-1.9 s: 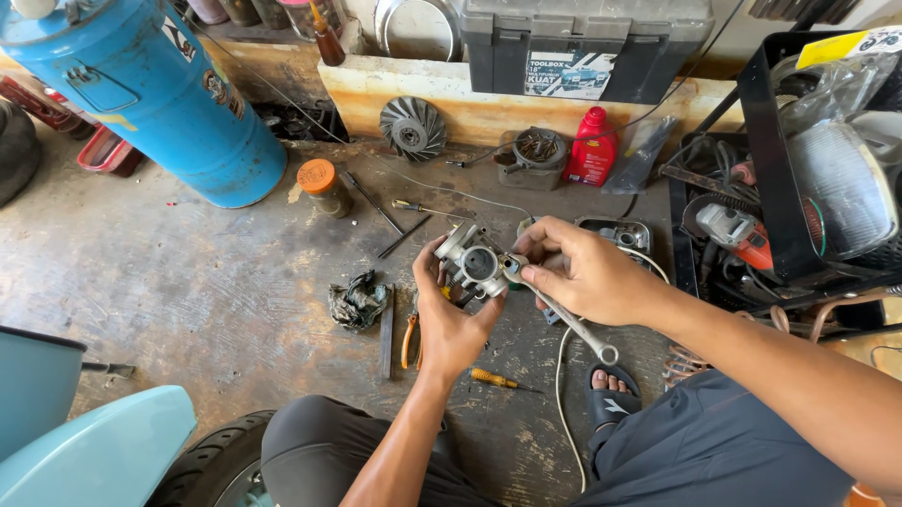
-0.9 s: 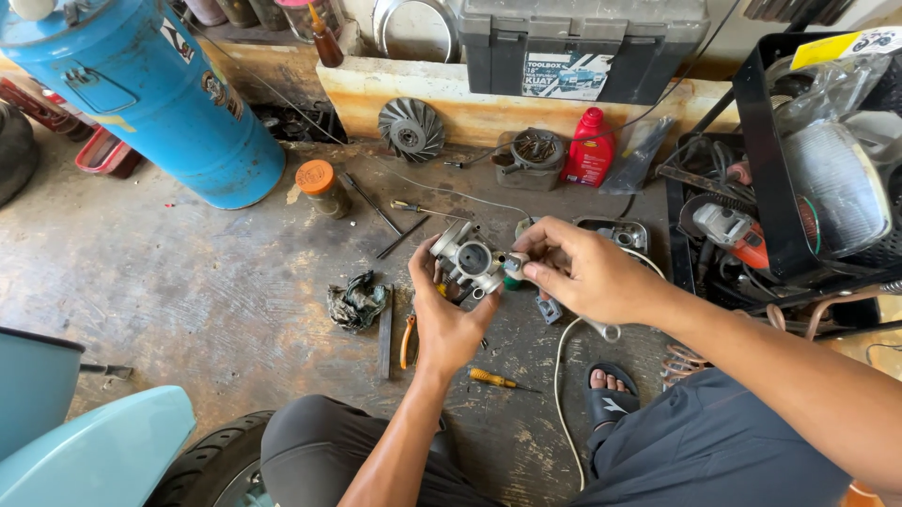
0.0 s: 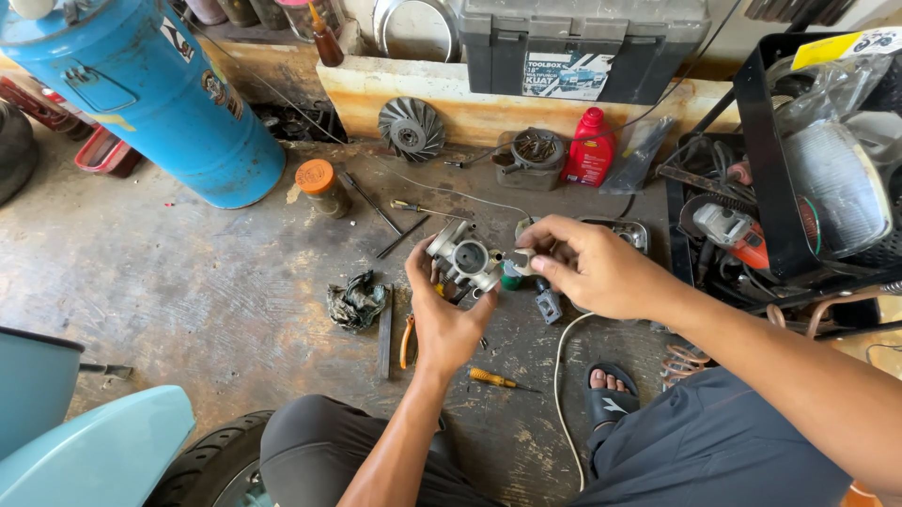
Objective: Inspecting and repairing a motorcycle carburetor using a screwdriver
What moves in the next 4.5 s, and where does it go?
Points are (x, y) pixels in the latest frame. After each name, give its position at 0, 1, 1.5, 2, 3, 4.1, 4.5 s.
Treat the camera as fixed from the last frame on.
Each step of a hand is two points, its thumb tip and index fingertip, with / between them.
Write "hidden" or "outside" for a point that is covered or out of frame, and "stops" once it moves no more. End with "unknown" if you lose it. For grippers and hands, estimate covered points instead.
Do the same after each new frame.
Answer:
silver carburetor: (467, 261) (471, 264) (475, 265) (469, 263) (466, 262) (482, 270) (488, 269)
steel combination wrench: (547, 268) (545, 275) (560, 312) (545, 272) (545, 265) (571, 265) (563, 257)
left hand: (498, 289)/(433, 240) (501, 293)/(438, 241) (502, 293)/(441, 243) (501, 293)/(438, 241) (503, 293)/(436, 243) (511, 303)/(447, 239) (522, 307)/(454, 245)
right hand: (542, 263)/(524, 249) (535, 275)/(516, 253) (523, 277)/(507, 255) (534, 269)/(509, 249) (542, 262)/(518, 243) (521, 274)/(530, 260) (530, 270)/(541, 268)

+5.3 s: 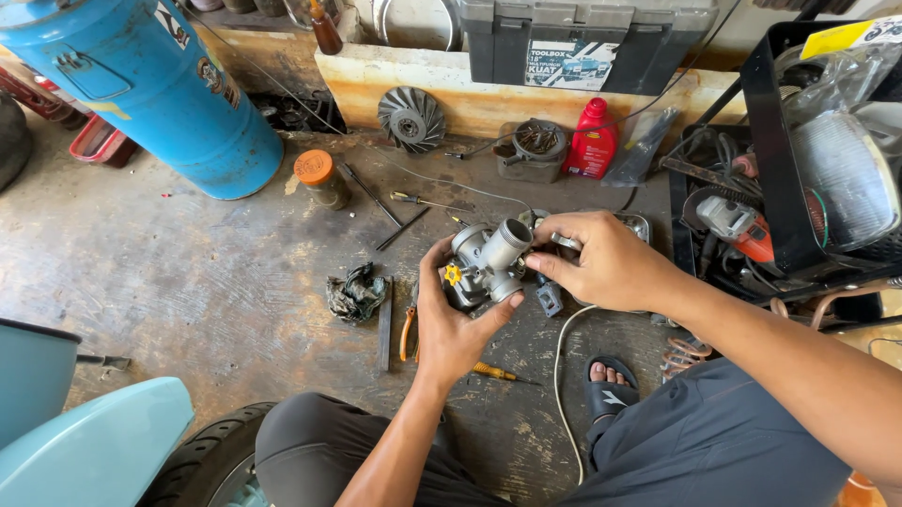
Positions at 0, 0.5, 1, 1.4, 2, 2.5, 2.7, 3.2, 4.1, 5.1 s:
silver carburetor: (488, 262) (482, 262) (475, 260) (474, 259) (476, 258) (477, 259) (477, 259) (475, 259) (478, 257) (421, 258)
small metal carburetor fitting: hidden (521, 258) (514, 249) (513, 245) (513, 241) (511, 245) (510, 245) (509, 241) (520, 227) (484, 300)
left hand: (520, 302)/(452, 241) (513, 300)/(443, 241) (505, 294)/(445, 246) (499, 292)/(449, 246) (497, 289)/(453, 245) (485, 285)/(459, 245) (485, 286)/(460, 245) (485, 285)/(457, 244) (495, 286)/(455, 243) (418, 259)/(412, 263)
right hand: (541, 264)/(537, 259) (538, 262)/(521, 250) (524, 262)/(515, 237) (521, 261)/(513, 229) (521, 253)/(514, 226) (518, 255)/(508, 227) (518, 257)/(509, 231) (519, 254)/(512, 225) (522, 250)/(524, 212) (511, 327)/(511, 312)

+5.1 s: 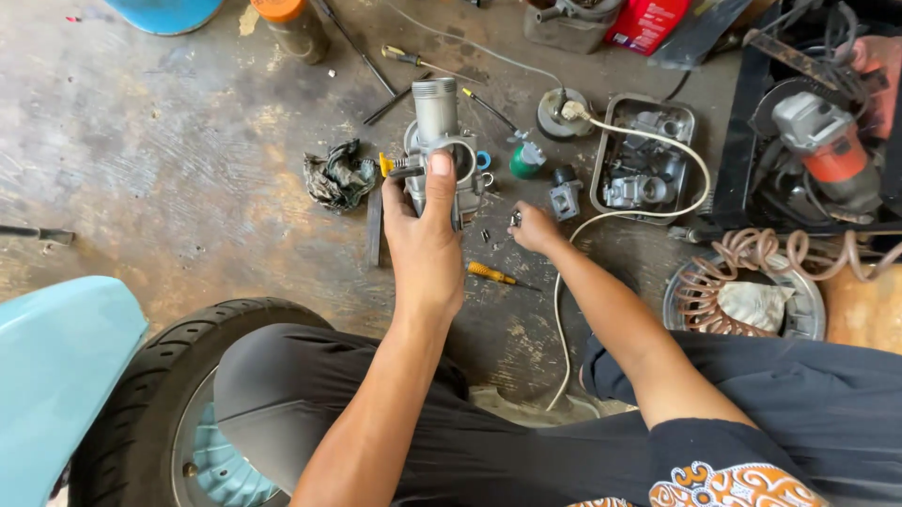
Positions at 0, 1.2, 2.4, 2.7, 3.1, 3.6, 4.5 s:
silver carburetor: (440, 155) (488, 190) (575, 192) (586, 188) (589, 188) (590, 191) (599, 194)
large yellow-handled screwdriver: (499, 276) (493, 270) outside outside outside outside outside
small metal carburetor fitting: (516, 218) (539, 234) hidden hidden hidden hidden hidden
left hand: (442, 159)/(424, 160) (456, 187)/(495, 144) (592, 225)/(553, 130) (602, 226)/(558, 124) (608, 228)/(561, 125) (613, 235)/(557, 126) (623, 244)/(571, 132)
right hand: (512, 233)/(514, 217) (498, 285)/(495, 255) (768, 237)/(808, 193) (765, 256)/(810, 225) (750, 254)/(806, 225) (714, 255)/(738, 248) (748, 239)/(776, 227)

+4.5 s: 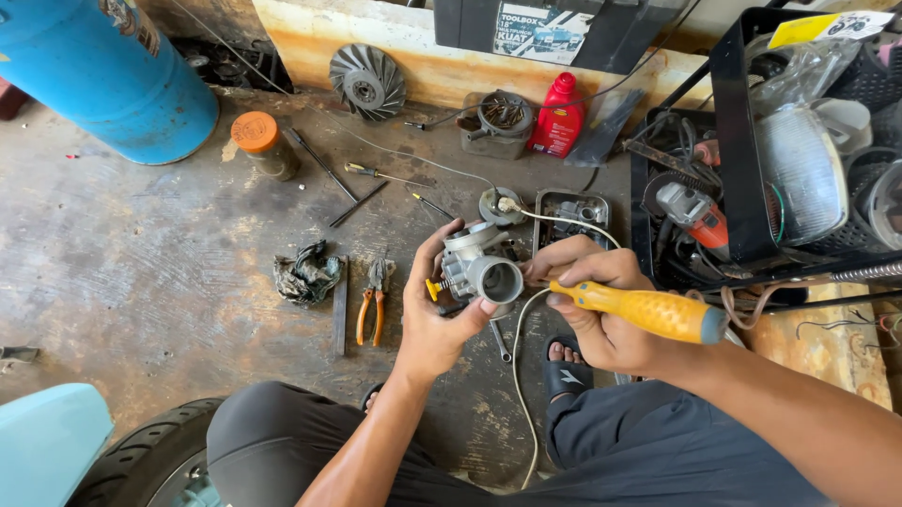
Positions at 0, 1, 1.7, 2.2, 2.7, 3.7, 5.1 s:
large yellow-handled screwdriver: (620, 304) (605, 334) (606, 315) (613, 314) (607, 319) (603, 323) (605, 331)
right hand: (556, 290)/(569, 280) (543, 310)/(550, 302) (537, 299)/(547, 294) (538, 295)/(545, 293) (540, 299)/(546, 295) (537, 300)/(542, 296) (542, 311)/(537, 298)

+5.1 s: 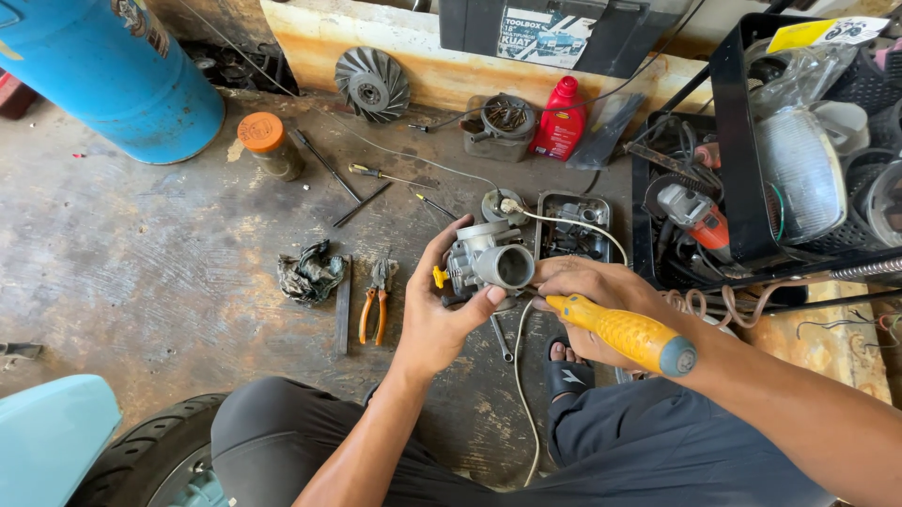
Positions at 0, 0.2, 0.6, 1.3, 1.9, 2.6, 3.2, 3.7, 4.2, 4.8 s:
silver carburetor: (489, 262) (488, 262) (488, 261) (483, 264) (485, 274) (426, 236) (394, 251) (391, 254) (429, 256) (463, 256)
large yellow-handled screwdriver: (606, 325) (605, 327) (611, 317) (650, 219) (642, 206) (582, 199) (464, 285) (465, 263) (580, 182) (629, 327)
tiny brass screw: hidden hidden hidden (530, 283) (534, 291) (517, 268) hidden hidden hidden hidden
left hand: (503, 290)/(469, 216) (503, 291)/(468, 218) (501, 287)/(469, 215) (495, 294)/(463, 211) (490, 317)/(473, 221) (436, 256)/(402, 225) (405, 263)/(365, 245) (403, 267)/(365, 243) (454, 288)/(412, 213) (488, 289)/(451, 207)
right hand: (543, 306)/(539, 293) (544, 304)/(541, 293) (545, 295)/(545, 289) (587, 252)/(585, 247) (587, 263)/(586, 237) (542, 247)/(541, 233) (464, 299)/(473, 293) (466, 288)/(477, 281) (519, 207)/(523, 199) (556, 312)/(570, 286)

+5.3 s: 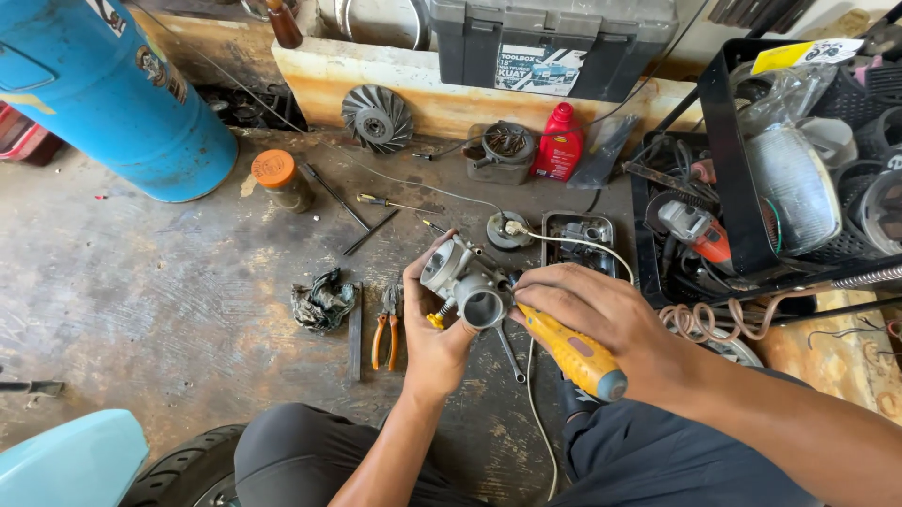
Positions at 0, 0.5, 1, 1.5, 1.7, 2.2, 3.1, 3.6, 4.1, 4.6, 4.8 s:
silver carburetor: (465, 284) (443, 279) (377, 334) (337, 357) (316, 360) (227, 413) (214, 401) (186, 343) (211, 350) (221, 349) (227, 358)
large yellow-handled screwdriver: (558, 342) (517, 295) (422, 335) (380, 361) (372, 358) (268, 394) (306, 395) (338, 342) (326, 369) (328, 378) (329, 385)
left hand: (493, 310)/(447, 244) (463, 298)/(422, 250) (380, 356)/(355, 328) (331, 382)/(307, 349) (310, 386)/(275, 352) (208, 456)/(181, 407) (188, 428)/(154, 391) (152, 369)/(167, 320) (168, 379)/(180, 309) (180, 380)/(188, 308) (184, 384)/(193, 311)
right hand: (532, 336)/(518, 299) (497, 297)/(483, 284) (416, 340)/(402, 328) (367, 371)/(352, 365) (357, 378)/(343, 366) (250, 435)/(247, 420) (269, 428)/(266, 407) (284, 351)/(280, 329) (281, 385)/(276, 358) (292, 390)/(278, 366) (296, 389)/(276, 369)

